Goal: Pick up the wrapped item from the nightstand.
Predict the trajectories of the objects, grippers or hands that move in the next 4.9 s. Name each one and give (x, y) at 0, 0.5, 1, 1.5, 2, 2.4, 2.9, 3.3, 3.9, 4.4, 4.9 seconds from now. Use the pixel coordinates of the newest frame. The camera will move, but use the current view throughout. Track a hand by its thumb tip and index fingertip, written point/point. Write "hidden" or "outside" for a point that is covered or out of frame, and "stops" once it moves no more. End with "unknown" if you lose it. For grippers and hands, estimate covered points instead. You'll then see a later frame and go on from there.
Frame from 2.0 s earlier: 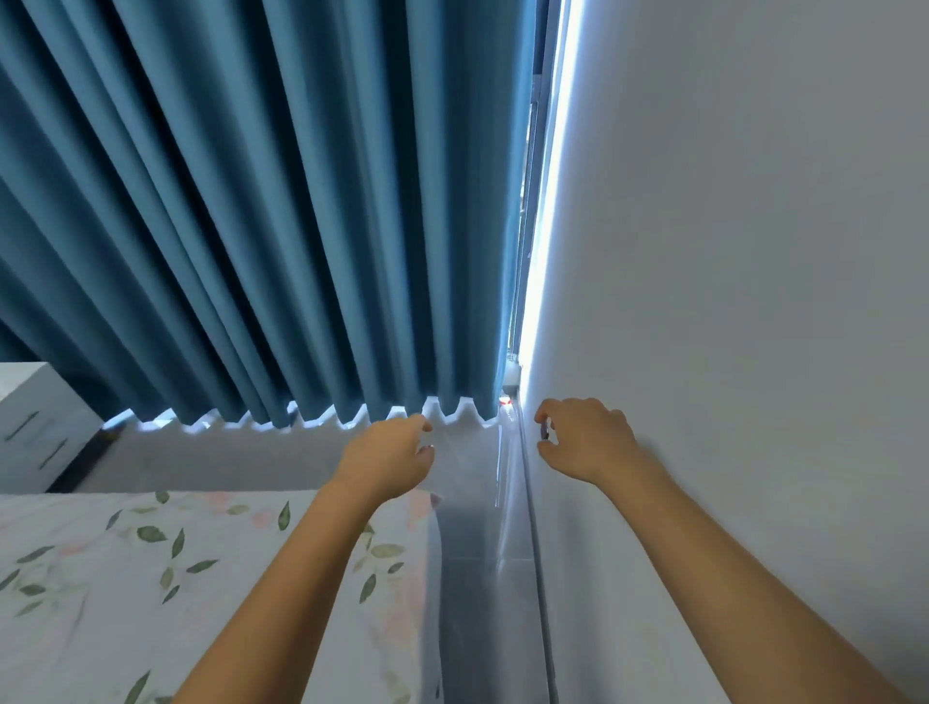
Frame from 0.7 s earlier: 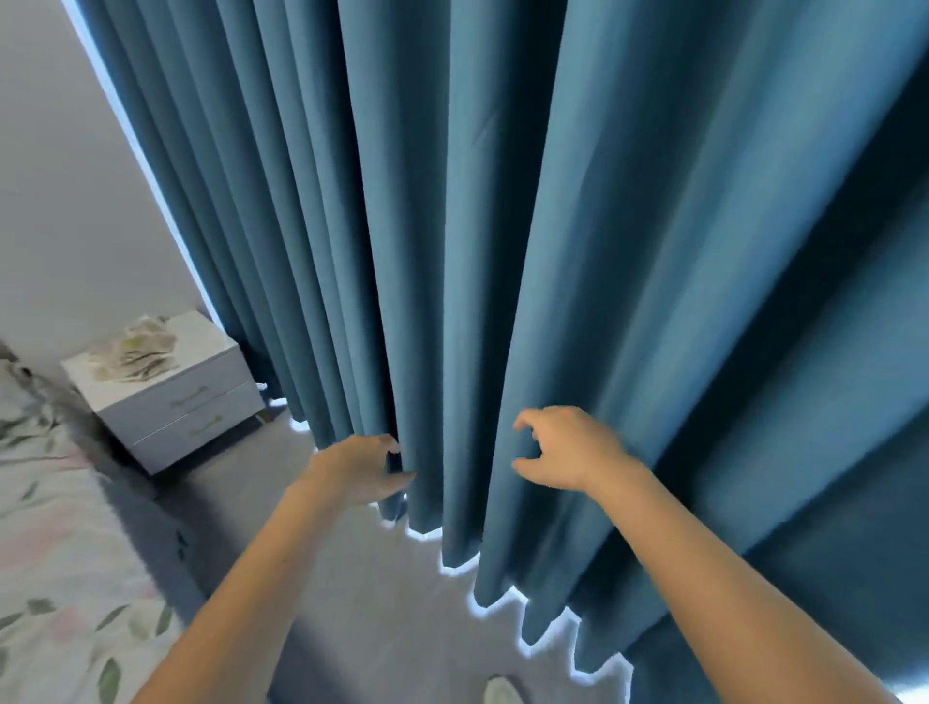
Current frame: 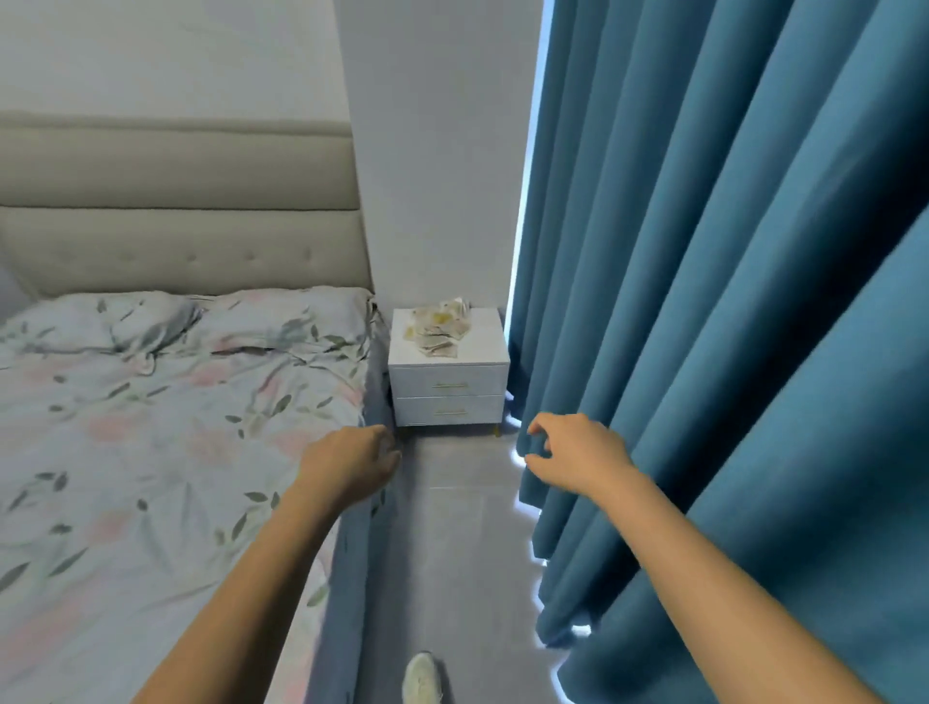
stack of yellow packets in clear wrappers: hidden hidden (454, 324) (454, 324) (454, 324) (454, 324) (449, 327) (430, 305) (422, 315) (426, 310) (416, 315)
stack of yellow packets in clear wrappers: hidden hidden hidden hidden hidden hidden hidden hidden (432, 298) (432, 298) (441, 316)
left hand: (397, 446)/(391, 440) (382, 309)/(381, 309) (390, 257)/(387, 261) (388, 254)/(389, 259) (409, 284)/(412, 290) (421, 301)/(417, 296) (435, 316)/(426, 314) (426, 302)/(414, 300) (420, 317)/(422, 308) (422, 304)/(424, 307) (411, 309)/(413, 312)
right hand: (529, 448)/(527, 426) (465, 311)/(469, 305) (455, 263)/(454, 262) (445, 271)/(445, 273) (449, 299)/(448, 301) (458, 311)/(444, 307) (458, 326)/(456, 322) (441, 298)/(441, 296) (444, 321)/(448, 315) (435, 304)/(435, 304) (441, 321)/(446, 317)

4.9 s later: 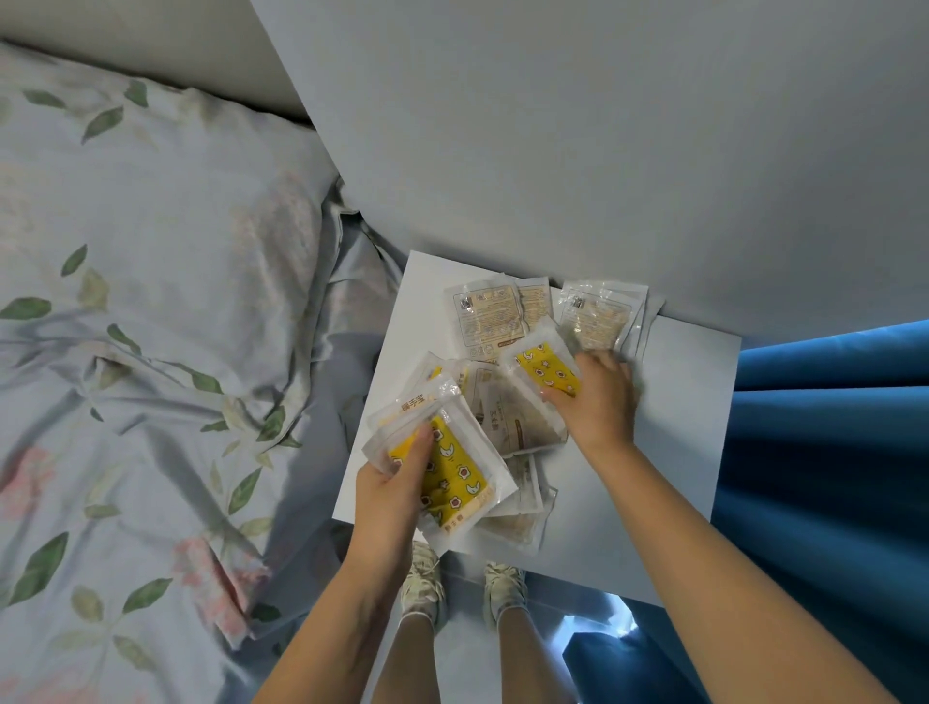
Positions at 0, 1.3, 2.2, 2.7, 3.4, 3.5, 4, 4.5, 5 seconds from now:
stack of yellow packets in clear wrappers: (549, 372) outside hidden hidden hidden hidden hidden hidden hidden

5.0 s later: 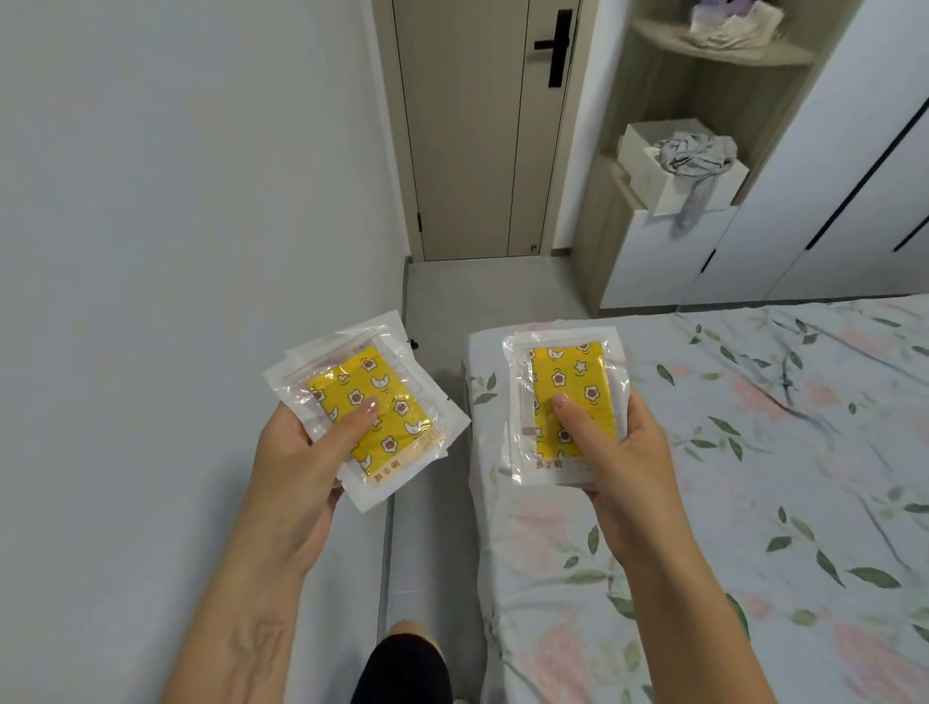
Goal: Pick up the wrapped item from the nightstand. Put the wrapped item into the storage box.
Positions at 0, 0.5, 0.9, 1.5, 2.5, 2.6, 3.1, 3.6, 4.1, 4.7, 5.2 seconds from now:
stack of yellow packets in clear wrappers: (370, 409) (409, 172) (406, 94) (472, 45) outside outside outside outside outside hidden hidden
stack of yellow packets in clear wrappers: (570, 402) (509, 158) (480, 74) (519, 34) outside outside outside outside outside outside (740, 1)
left hand: (372, 407)/(361, 370) (412, 169)/(409, 148) (409, 82)/(409, 73) (473, 45)/(476, 32) outside outside outside outside outside (733, 10)/(736, 24) (731, 11)/(729, 26)
right hand: (556, 396)/(567, 373) (512, 173)/(523, 160) (481, 86)/(489, 76) (520, 51)/(527, 44) outside outside outside outside outside (750, 1)/outside (738, 34)/(750, 23)

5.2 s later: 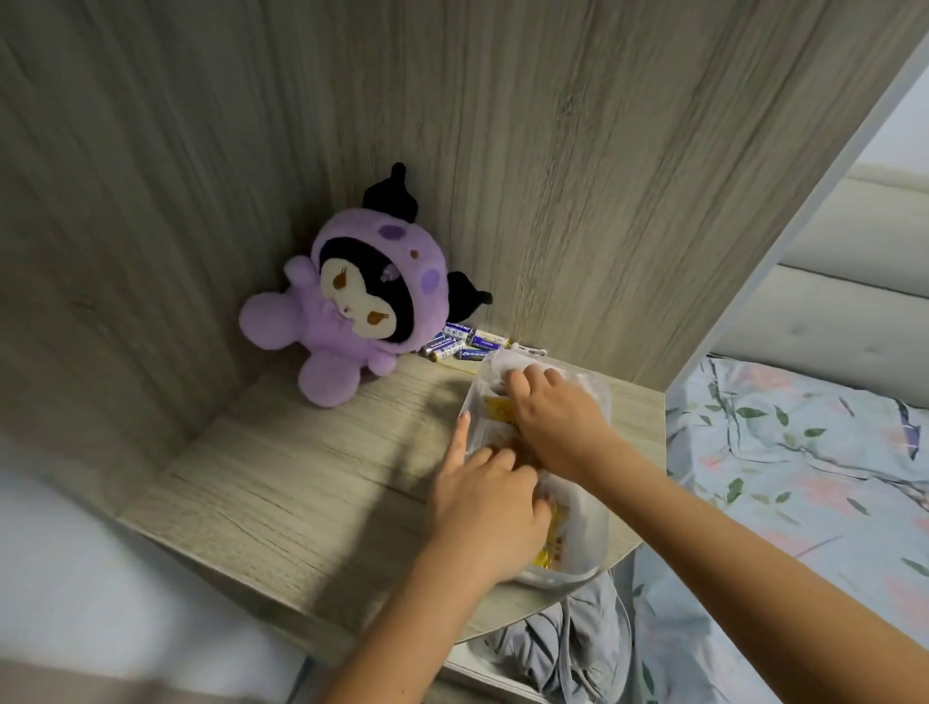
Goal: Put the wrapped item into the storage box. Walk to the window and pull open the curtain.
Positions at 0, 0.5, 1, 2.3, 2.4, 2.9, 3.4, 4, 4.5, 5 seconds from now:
stack of yellow packets in clear wrappers: (511, 406) (536, 406) (536, 408) (539, 424) (539, 424) hidden hidden hidden hidden hidden
left hand: (552, 475)/(533, 466) (556, 465)/(542, 460) (554, 474)/(536, 436) (759, 616)/(745, 592) outside/(806, 696) unknown
right hand: (540, 449)/(529, 404) (531, 398)/(545, 382) (539, 417)/(533, 369) outside/(895, 681) outside unknown

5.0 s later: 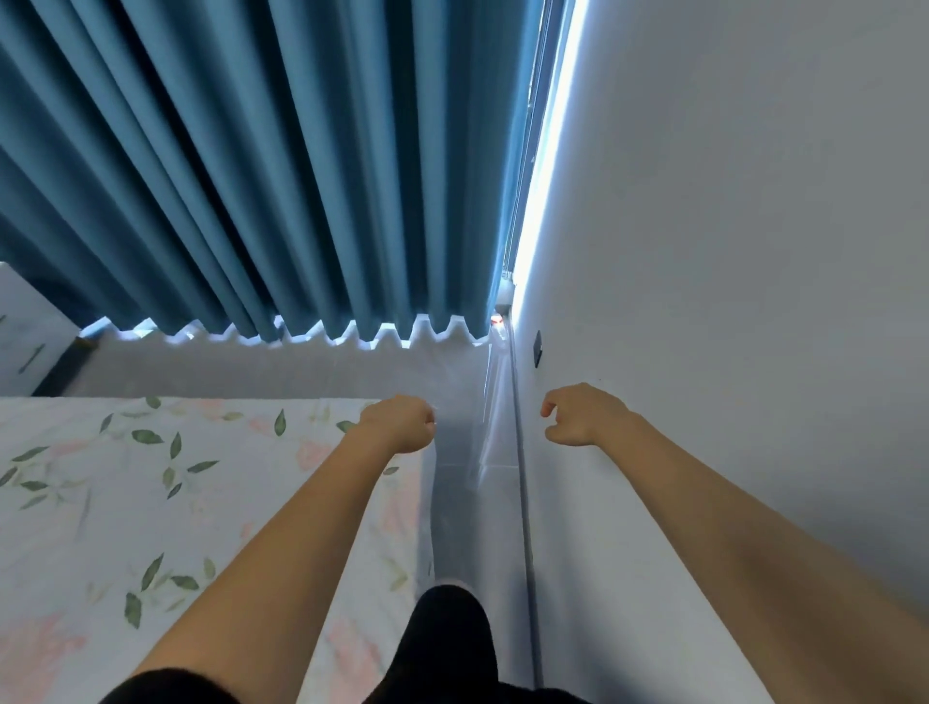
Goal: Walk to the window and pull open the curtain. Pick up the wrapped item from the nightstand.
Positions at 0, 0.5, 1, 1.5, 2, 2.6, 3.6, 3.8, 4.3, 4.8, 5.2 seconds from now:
left hand: (427, 417)/(428, 422) (425, 280)/(422, 293) (397, 203)/(396, 211) (304, 189)/(306, 199) (119, 213)/(126, 227) outside outside outside outside outside outside
right hand: (550, 425)/(540, 406) (504, 282)/(500, 279) (448, 193)/(441, 196) (342, 164)/(339, 171) (153, 183)/(144, 192) outside outside outside outside outside outside

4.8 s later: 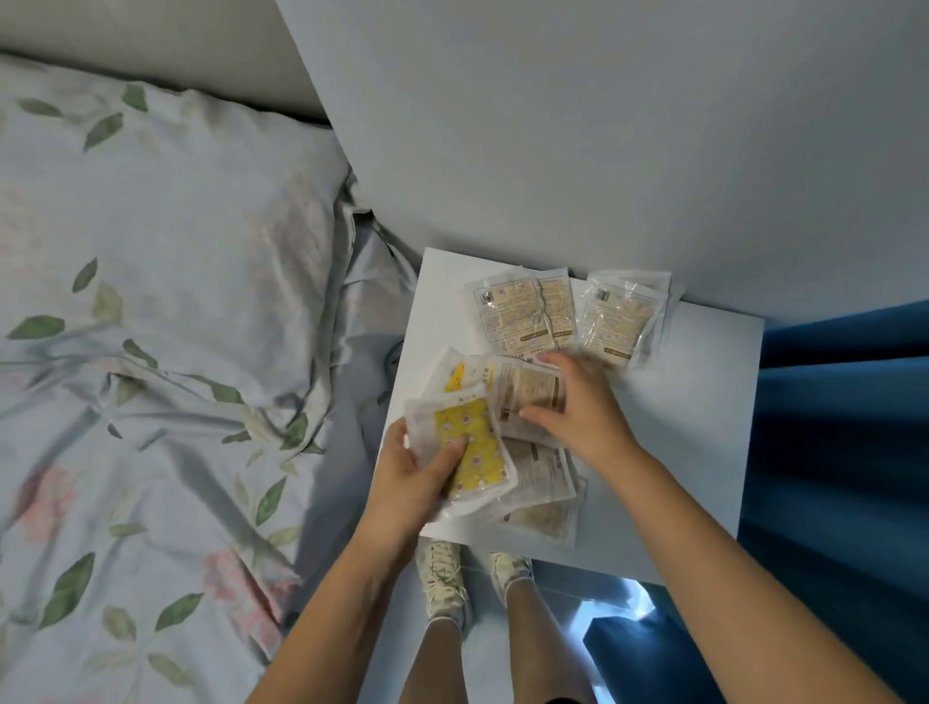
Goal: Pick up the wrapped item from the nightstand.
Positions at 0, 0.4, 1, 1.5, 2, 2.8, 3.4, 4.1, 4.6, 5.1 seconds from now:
stack of wrapped packets with beige label: (464, 449) (446, 458) (413, 464) (419, 457) (421, 462) (404, 458) outside hidden hidden hidden
stack of yellow packets in clear wrappers: (496, 382) (506, 385) (519, 389) (528, 393) (502, 420) (507, 397) (423, 539) hidden hidden hidden
left hand: (465, 440)/(446, 415) (457, 449)/(463, 445) (403, 427)/(421, 433) (410, 419)/(430, 427) (412, 424)/(429, 426) (411, 453)/(412, 442) unknown
right hand: (519, 405)/(531, 361) (537, 393)/(536, 372) (508, 399)/(542, 367) (518, 414)/(544, 370) (485, 426)/(494, 364) (491, 407)/(513, 377) unknown

